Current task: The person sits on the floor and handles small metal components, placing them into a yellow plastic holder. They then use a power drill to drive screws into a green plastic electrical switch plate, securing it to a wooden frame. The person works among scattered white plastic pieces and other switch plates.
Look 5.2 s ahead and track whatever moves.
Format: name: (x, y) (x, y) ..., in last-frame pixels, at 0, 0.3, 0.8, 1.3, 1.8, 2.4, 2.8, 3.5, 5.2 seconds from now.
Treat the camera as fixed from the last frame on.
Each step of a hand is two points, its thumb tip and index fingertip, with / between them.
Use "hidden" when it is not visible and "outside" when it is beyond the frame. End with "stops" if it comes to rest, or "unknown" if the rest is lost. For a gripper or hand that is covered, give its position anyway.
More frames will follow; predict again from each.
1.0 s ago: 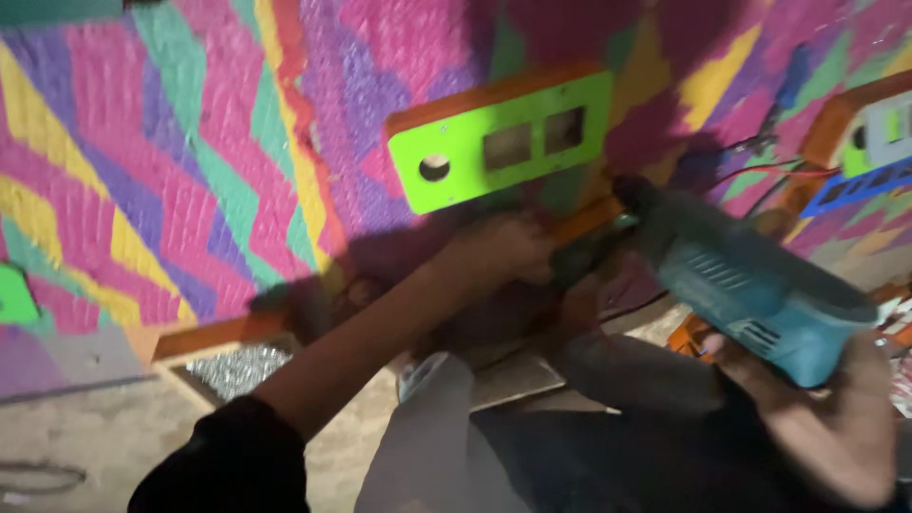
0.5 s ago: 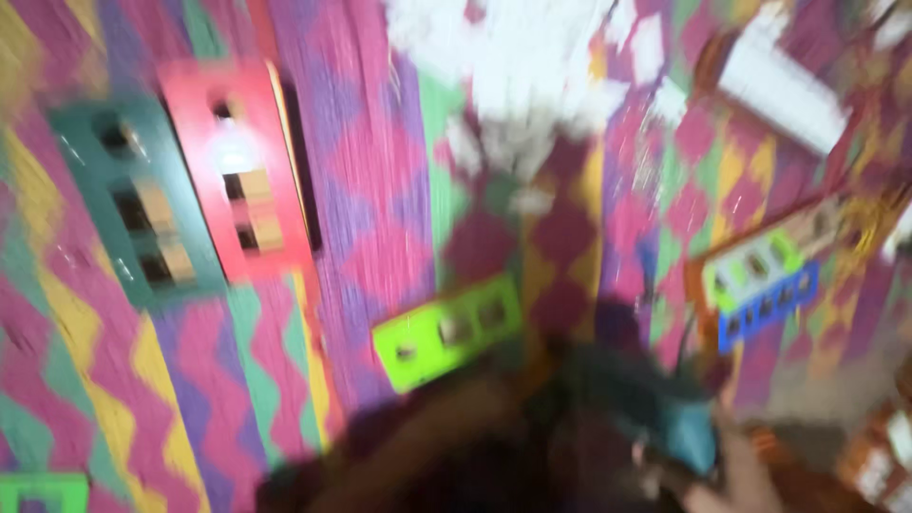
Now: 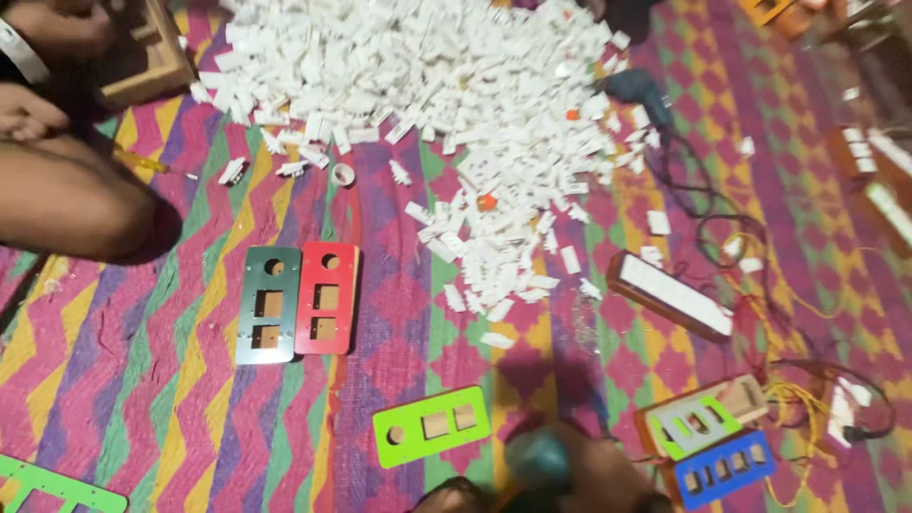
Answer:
teal power drill: (542, 459) (524, 464) (515, 419) (508, 403) (511, 417) (519, 430) (523, 439) (517, 463) (498, 454)
left hand: (525, 506)/(522, 506) (480, 503)/(480, 499) outside/(486, 496) (503, 498)/(485, 477) outside (465, 510)/(413, 468) outside/(376, 504) (411, 493)/(379, 478) unknown
right hand: (557, 494)/(539, 435) (553, 505)/(522, 446) (534, 437)/(516, 391) (532, 417)/(517, 383) (536, 437)/(516, 396) (547, 453)/(521, 402) (554, 457)/(526, 406) (549, 495)/(526, 441) (534, 497)/(504, 443)

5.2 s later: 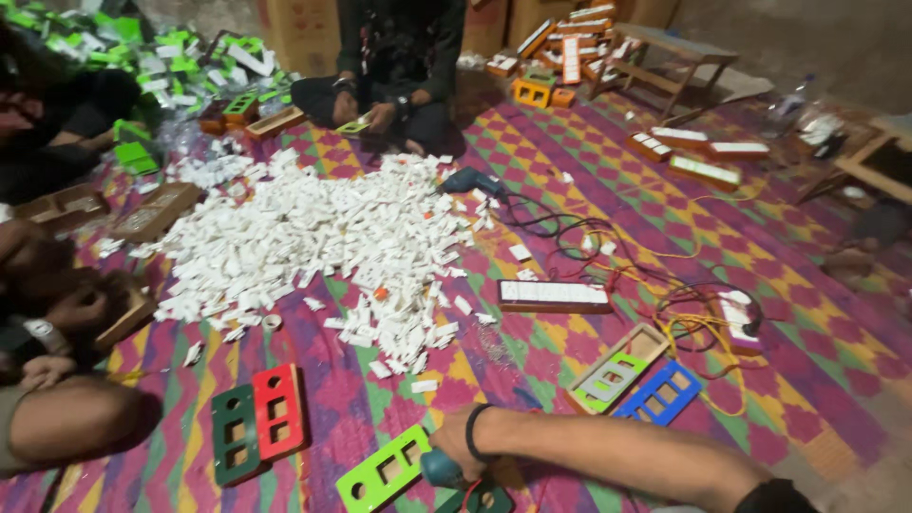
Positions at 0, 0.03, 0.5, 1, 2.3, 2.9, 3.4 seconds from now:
teal power drill: (442, 465) (443, 468) (453, 458) (455, 453) (492, 410) (534, 423) (536, 426)
dark green switch plate on wooden frame: (477, 502) (477, 502) (477, 502) (477, 502) (448, 512) outside (428, 512)
right hand: (479, 484)/(448, 457) (478, 483)/(448, 458) (489, 464)/(450, 444) (489, 466)/(458, 441) (518, 426)/(498, 387) (537, 437)/(566, 400) (562, 441)/(567, 407)

